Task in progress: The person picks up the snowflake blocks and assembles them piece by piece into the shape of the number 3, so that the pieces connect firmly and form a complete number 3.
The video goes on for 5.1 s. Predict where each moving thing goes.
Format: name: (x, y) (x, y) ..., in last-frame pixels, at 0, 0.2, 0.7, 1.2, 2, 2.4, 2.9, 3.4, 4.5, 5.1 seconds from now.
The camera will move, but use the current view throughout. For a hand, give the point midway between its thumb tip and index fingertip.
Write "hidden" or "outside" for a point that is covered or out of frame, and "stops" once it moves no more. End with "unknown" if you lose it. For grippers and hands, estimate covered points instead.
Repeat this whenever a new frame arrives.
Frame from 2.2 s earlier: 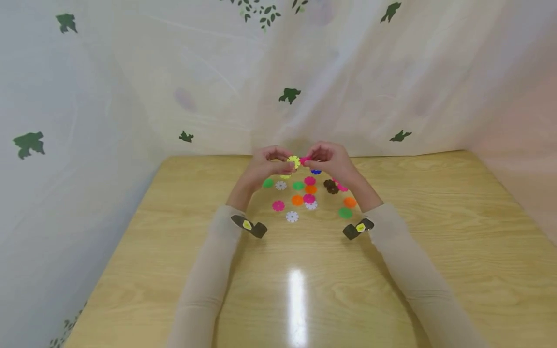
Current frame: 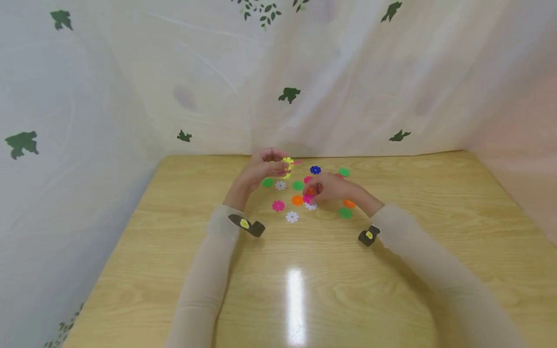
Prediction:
yellow snowflake block: (288, 163) (289, 163) (288, 164) (288, 166) (288, 166) (290, 167) (288, 165) hidden (288, 179) (289, 179)
pink snowflake block: (309, 199) (310, 196) (311, 175) (313, 161) (308, 162) (308, 163) (307, 163) (307, 162) (291, 161) (293, 161)
right hand: (309, 199) (311, 198) (312, 173) (313, 159) (310, 160) (309, 159) (307, 159) (307, 158) (310, 185) (314, 200)

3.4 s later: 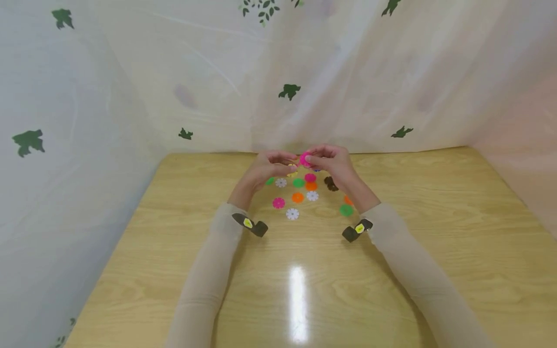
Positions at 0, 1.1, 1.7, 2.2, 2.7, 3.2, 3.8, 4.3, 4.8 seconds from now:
pink snowflake block: (306, 159) (292, 158) (293, 158) (295, 161) (297, 162) stops
white snowflake block: (312, 195) (312, 195) (313, 197) (314, 180) (311, 162) (311, 163) (311, 161) (309, 161) (307, 164)
right hand: (307, 155) (311, 182) (315, 198) (313, 178) (314, 160) (313, 162) stops

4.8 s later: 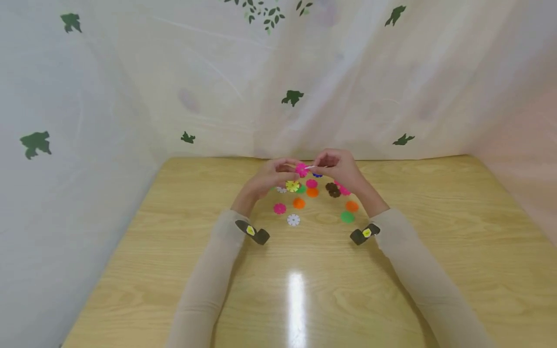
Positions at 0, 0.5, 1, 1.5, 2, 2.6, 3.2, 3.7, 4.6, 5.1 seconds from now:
yellow snowflake block: (292, 186) (290, 181) (285, 181) (284, 181) (281, 180) stops
pink snowflake block: (301, 170) (300, 165) (295, 164) (291, 162) (288, 161) stops
white snowflake block: (310, 167) (310, 164) (304, 166) (302, 166) (298, 164) stops
green snowflake block: (347, 217) (347, 217) (347, 217) (347, 217) (347, 217) (347, 217) (333, 202) (309, 161) stops
left hand: (302, 171) (301, 166) (300, 164) (299, 165) (296, 164) (292, 162) (292, 161) (291, 161) (295, 161) (296, 160)
right hand: (313, 168) (311, 166) (307, 167) (304, 166) (320, 178) (344, 215) (332, 202) (312, 159) stops

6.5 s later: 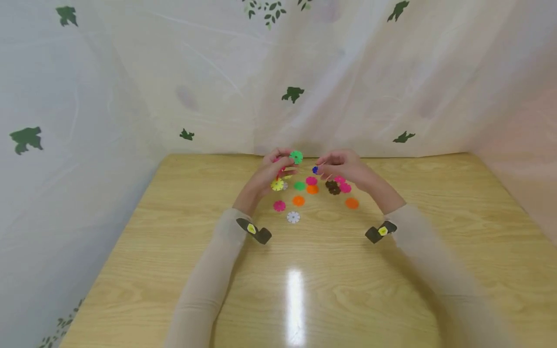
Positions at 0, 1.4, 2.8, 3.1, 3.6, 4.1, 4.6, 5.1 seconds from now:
yellow snowflake block: (278, 185) (279, 186) (285, 188) (285, 187) (286, 189) (284, 190) (286, 191) (291, 193)
pink snowflake block: (280, 171) (284, 173) (288, 176) (286, 171) (286, 169) (287, 169) (287, 178) (292, 179)
orange snowflake block: (352, 203) (334, 183) (314, 163) stops
left hand: (295, 157) (299, 159) (302, 159) (302, 158) (303, 160) stops
right hand: (319, 167) (333, 182) (316, 164) (316, 165) (317, 166) (318, 167) (314, 163) (315, 162)

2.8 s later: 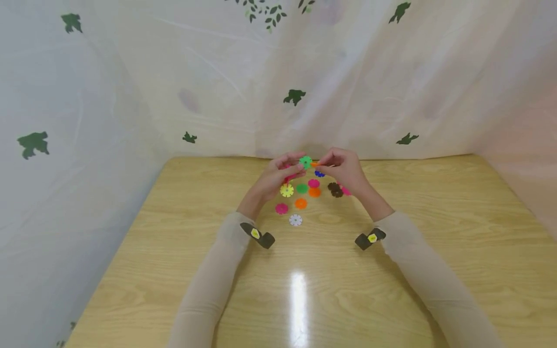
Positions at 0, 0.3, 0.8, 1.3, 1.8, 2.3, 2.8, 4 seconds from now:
orange snowflake block: (316, 165) (315, 163) (316, 165) (317, 165) (313, 164) (314, 162) (314, 164) (304, 165)
right hand: (318, 166) (318, 167) (318, 169) (320, 169) (316, 165) (317, 164) (314, 165) (348, 182)

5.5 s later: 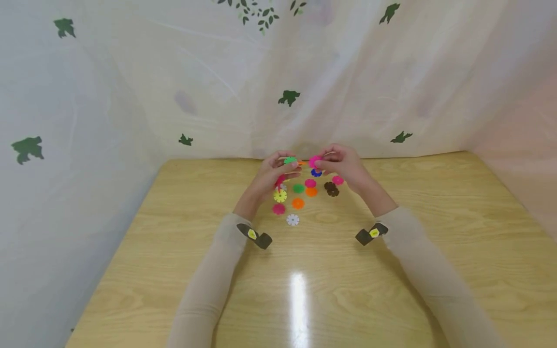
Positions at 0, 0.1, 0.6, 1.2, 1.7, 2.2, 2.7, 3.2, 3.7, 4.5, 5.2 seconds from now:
yellow snowflake block: (280, 195) (280, 195) (278, 196) (278, 197) (278, 196) (276, 198) (281, 195) (286, 199) (291, 207) (278, 199) (278, 201)
pink snowflake block: (278, 188) (278, 188) (276, 188) (277, 189) (277, 190) (276, 191) (280, 188) (283, 191) (288, 199) (274, 192) (274, 193)
pink snowflake block: (281, 180) (281, 180) (279, 179) (280, 181) (280, 181) (281, 181) (282, 182) (283, 183) (284, 191) (271, 184) (271, 185)
green snowflake block: (291, 160) (291, 160) (288, 161) (291, 163) (289, 162) (291, 164) (290, 160) (290, 162) (292, 176) (275, 162) (275, 163)
pink snowflake block: (316, 162) (315, 162) (313, 164) (312, 167) (309, 167) (310, 168) (309, 164) (310, 162) (307, 165) (293, 159) (294, 161)
right hand: (318, 161) (317, 161) (315, 162) (314, 164) (312, 164) (313, 166) (311, 161) (312, 158) (310, 162) (302, 191) (298, 223)

